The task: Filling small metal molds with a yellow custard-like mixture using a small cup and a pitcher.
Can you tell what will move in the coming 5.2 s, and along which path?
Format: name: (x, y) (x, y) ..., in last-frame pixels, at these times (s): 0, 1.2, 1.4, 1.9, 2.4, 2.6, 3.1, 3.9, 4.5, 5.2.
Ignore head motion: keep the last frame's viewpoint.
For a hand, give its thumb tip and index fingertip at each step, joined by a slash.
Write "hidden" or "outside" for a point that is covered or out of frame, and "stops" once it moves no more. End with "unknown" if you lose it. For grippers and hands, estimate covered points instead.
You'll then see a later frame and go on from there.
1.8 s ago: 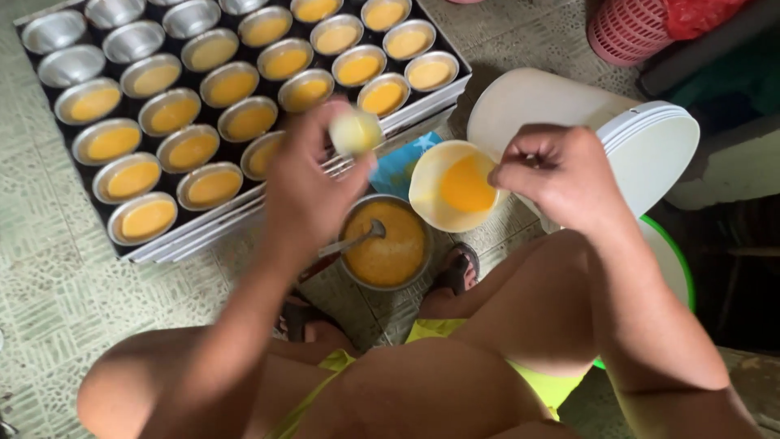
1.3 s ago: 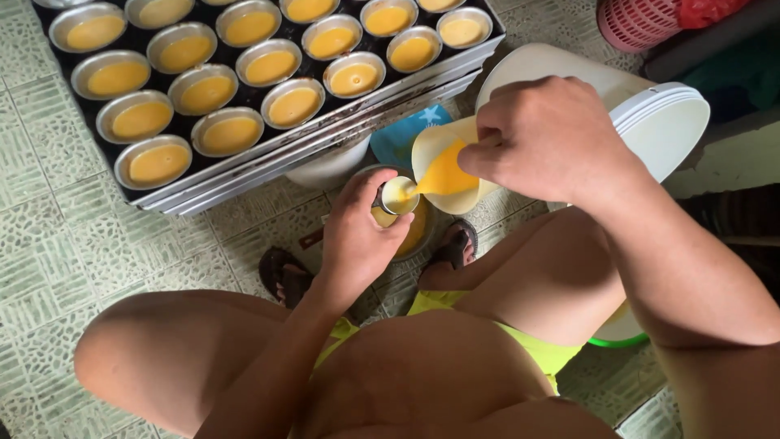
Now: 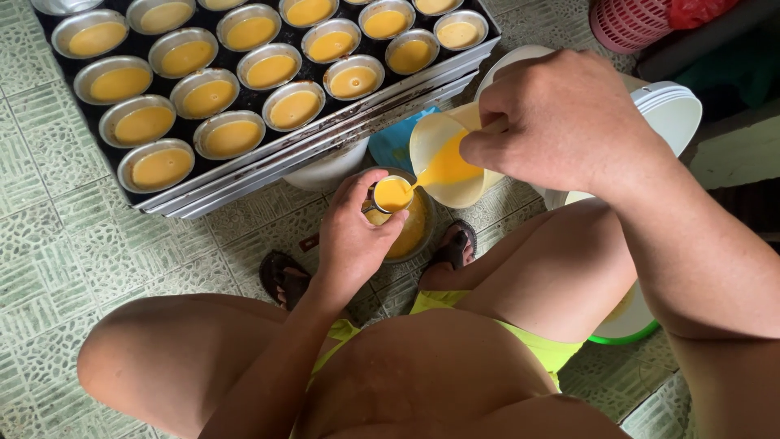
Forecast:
small metal measuring cup: (391, 195) outside outside outside outside (406, 25) (398, 201) (384, 206) (382, 204) (307, 126)
translucent plastic pitcher: (453, 159) (488, 167) (487, 175) (490, 178) (484, 159) (490, 151) (439, 175) (419, 170) (417, 169) (502, 174)
left hand: (401, 215)/(383, 173) outside outside outside outside (419, 65)/outside (407, 222)/(393, 180) (395, 226)/(375, 185) (394, 225)/(374, 183) (326, 156)/(300, 100)
right hand: (481, 144)/(508, 134) (535, 158)/(528, 165) (535, 165)/(527, 171) (535, 169)/(529, 178) (530, 149)/(522, 155) (531, 146)/(532, 149) (458, 173)/(491, 165) (442, 171)/(478, 153) (444, 171)/(477, 153) (560, 159)/(551, 165)

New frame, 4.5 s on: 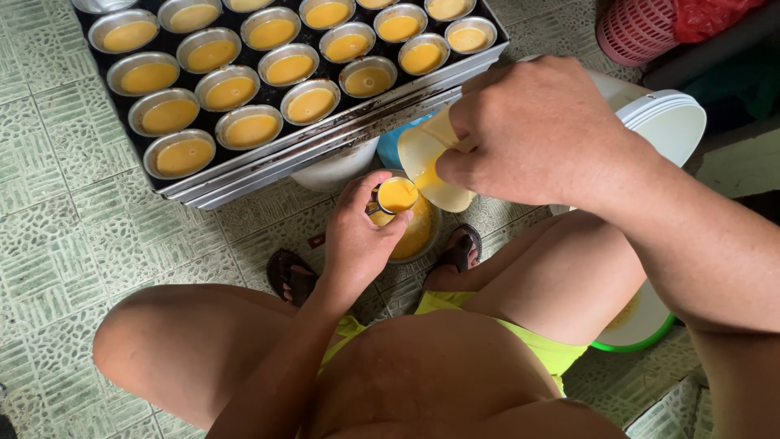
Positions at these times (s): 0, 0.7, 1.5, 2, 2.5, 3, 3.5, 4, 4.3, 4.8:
small metal measuring cup: (395, 196) (328, 115) (87, 2) (112, 1) outside (296, 77) (335, 88) (444, 174) (447, 176) (455, 174)
translucent plastic pitcher: (433, 159) (512, 173) (508, 189) (506, 186) (498, 185) (473, 181) (497, 171) (487, 122) (482, 111) (513, 147)
left hand: (406, 217)/(388, 176) (345, 143)/(323, 91) (68, 26)/outside (102, 11)/outside (161, 15)/outside (316, 97)/(291, 76) (351, 114)/(325, 72) (447, 194)/(436, 152) (453, 192)/(441, 154) (467, 194)/(451, 156)
right hand: (459, 161)/(491, 145) (570, 159)/(561, 165) (561, 179)/(553, 186) (558, 177)/(548, 176) (549, 179)/(540, 185) (517, 183)/(509, 182) (540, 174)/(537, 178) (518, 133)/(536, 115) (498, 152)/(514, 132) (560, 137)/(565, 134)

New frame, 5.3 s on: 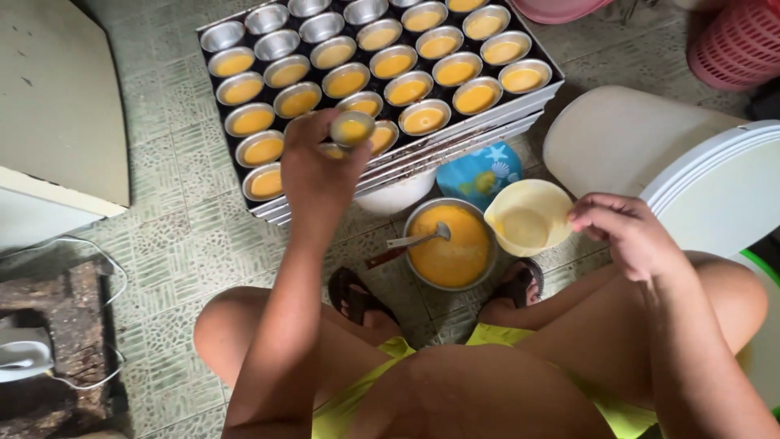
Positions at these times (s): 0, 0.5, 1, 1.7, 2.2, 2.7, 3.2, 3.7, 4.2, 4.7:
translucent plastic pitcher: (530, 218) (518, 223) (642, 189) outside (728, 292) (738, 286) (728, 263) (725, 257) (732, 252) (742, 248)
large white plastic bucket: (673, 171) (673, 171) (673, 171) (700, 184) (703, 168) (757, 155) outside outside outside outside
left hand: (369, 148)/(342, 117) (356, 135)/(328, 110) (487, 135)/(498, 87) (751, 163)/(711, 130) (756, 151)/(730, 118) outside outside outside outside outside
right hand: (587, 216)/(574, 218) (571, 223)/(560, 222) (698, 225)/(698, 226) outside (704, 306)/(702, 311) (699, 291)/(701, 299) (687, 260)/(687, 270) (681, 249)/(679, 259) (686, 242)/(687, 253) (699, 245)/(699, 251)

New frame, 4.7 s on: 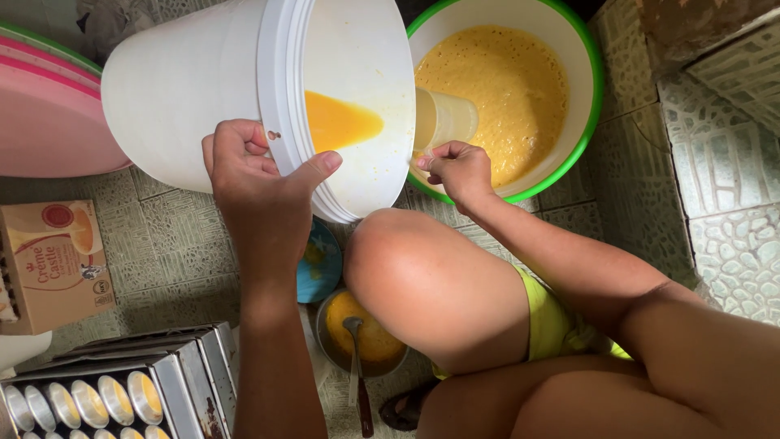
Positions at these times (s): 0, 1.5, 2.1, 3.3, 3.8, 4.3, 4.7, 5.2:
left hand: (328, 160)/(274, 145) (338, 164)/(283, 144) (342, 165)/(288, 143) (344, 165)/(293, 145) (346, 164)/(293, 144) (350, 167)/(297, 147) (352, 167)/(299, 142) (353, 163)/(301, 141)

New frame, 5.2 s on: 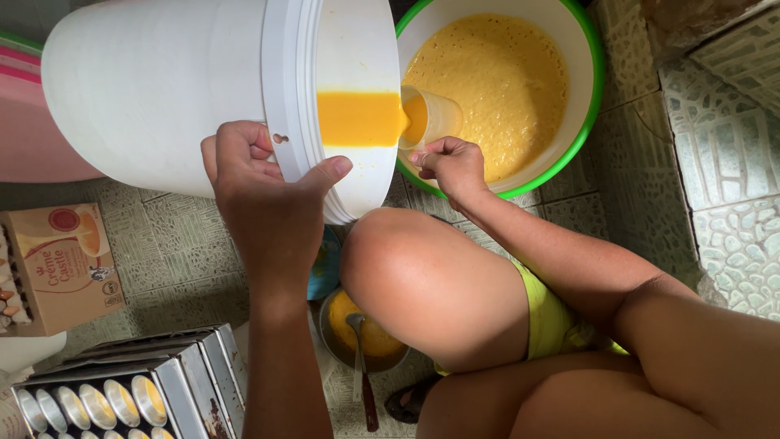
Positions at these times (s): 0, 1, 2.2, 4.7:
translucent plastic pitcher: (430, 118) (460, 124) (511, 131) (242, 242)
large white plastic bucket: (225, 98) (284, 96) (312, 82) outside
left hand: (335, 164)/(277, 146) (334, 154)/(285, 152) (299, 125)/(250, 123) outside
right hand: (416, 157)/(424, 157) (455, 164)/(460, 163) (542, 158)/(547, 155) (268, 233)/(263, 230)

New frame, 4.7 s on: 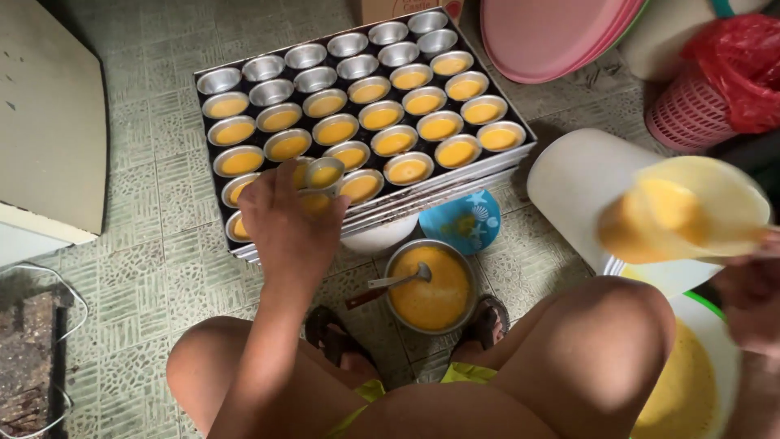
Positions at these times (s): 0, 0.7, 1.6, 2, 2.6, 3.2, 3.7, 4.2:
small metal measuring cup: (322, 176) (302, 170) (378, 231) (384, 231) (387, 232) (387, 230) (389, 229) (323, 167)
translucent plastic pitcher: (689, 211) (486, 197) (455, 209) (466, 207) (472, 208) (469, 208) (473, 209) (511, 220)
left hand: (345, 200)/(299, 161) (313, 189)/(285, 161) (387, 252)/(372, 209) (393, 252)/(375, 210) (396, 252)/(378, 211) (398, 252)/(378, 211) (400, 250)/(379, 209) (337, 189)/(317, 150)
right hand: (749, 239)/(750, 235) (548, 204)/(542, 202) (512, 196)/(503, 199) (522, 196)/(515, 198) (531, 194)/(523, 196) (527, 194)/(520, 197) (533, 193)/(523, 195) (578, 213)/(567, 209)

